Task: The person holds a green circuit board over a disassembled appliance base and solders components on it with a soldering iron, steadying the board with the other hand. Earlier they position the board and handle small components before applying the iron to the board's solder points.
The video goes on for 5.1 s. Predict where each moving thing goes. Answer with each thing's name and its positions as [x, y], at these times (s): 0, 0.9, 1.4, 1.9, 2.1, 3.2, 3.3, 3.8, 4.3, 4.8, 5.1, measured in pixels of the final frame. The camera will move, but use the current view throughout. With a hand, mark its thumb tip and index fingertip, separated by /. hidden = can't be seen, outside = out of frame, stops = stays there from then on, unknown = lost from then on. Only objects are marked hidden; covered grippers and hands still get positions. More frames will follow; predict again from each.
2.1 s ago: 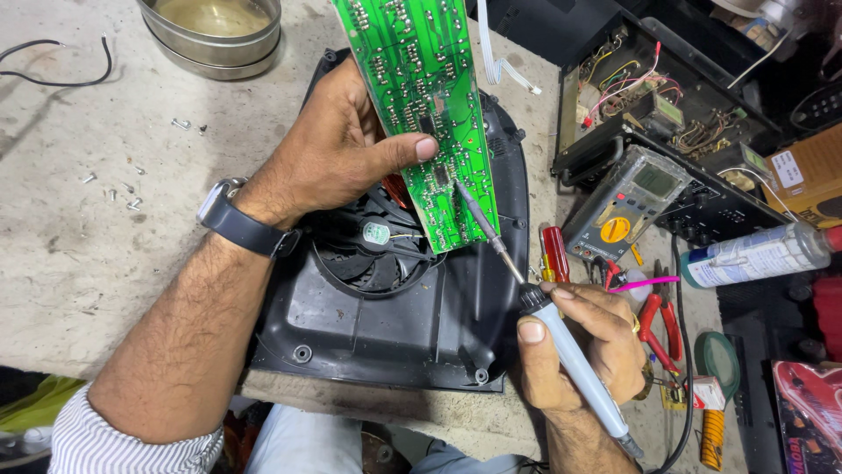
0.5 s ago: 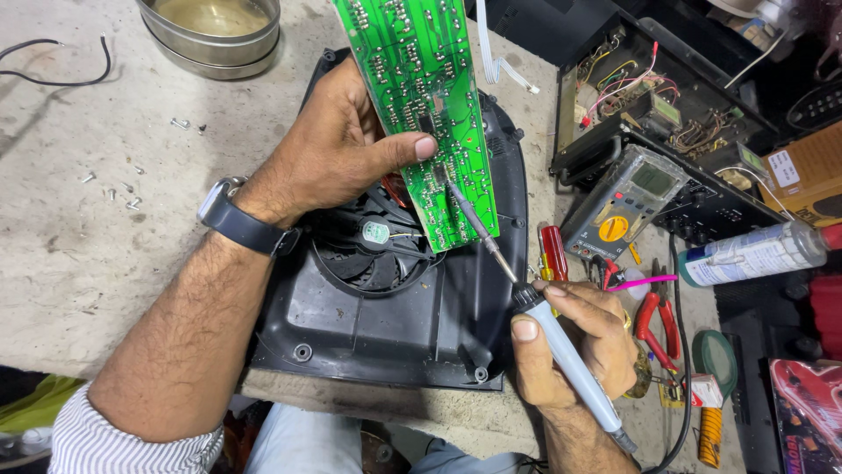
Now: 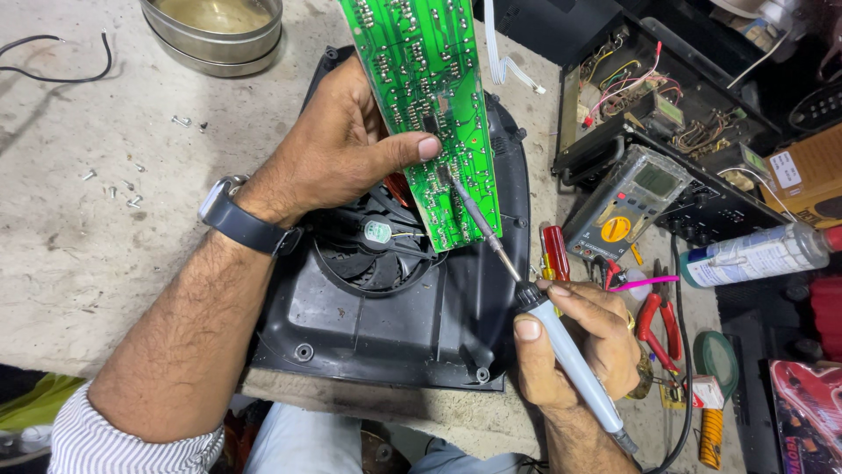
grey soldering iron: [543, 312] [543, 311] [542, 311] [552, 314] [557, 319] [549, 328] [550, 332] [544, 325] stops
left hand: [435, 150]/[437, 79] [438, 152]/[439, 79] [438, 152]/[438, 77] [439, 156]/[442, 84] [440, 155]/[443, 80] [444, 159]/[448, 95] stops

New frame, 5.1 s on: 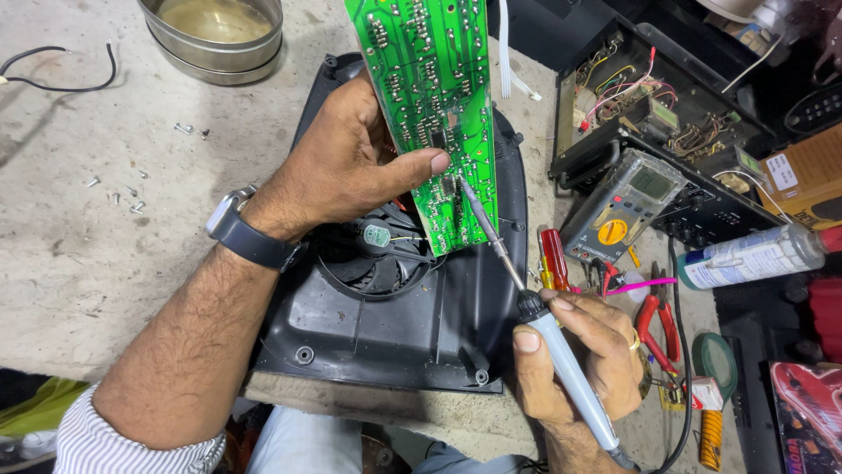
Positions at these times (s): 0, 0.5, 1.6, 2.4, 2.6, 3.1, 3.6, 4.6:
green circuit board: [435, 116] [436, 116] [429, 117] [414, 111] [419, 112] stops
grey soldering iron: [545, 325] [540, 324] [570, 337] [598, 293] [600, 278] [612, 280] [567, 331] [545, 330]
left hand: [441, 164]/[446, 104] [441, 163]/[446, 107] [440, 162]/[445, 106] [418, 142]/[413, 87] [423, 143]/[414, 85] [424, 150]/[422, 110] [430, 151]/[426, 106] [429, 159]/[423, 109]
right hand: [522, 325]/[562, 304] [519, 324]/[557, 303] [548, 337]/[592, 317] [565, 301]/[628, 290] [562, 283]/[629, 274] [574, 291]/[647, 270] [542, 323]/[591, 310] [518, 321]/[567, 310]

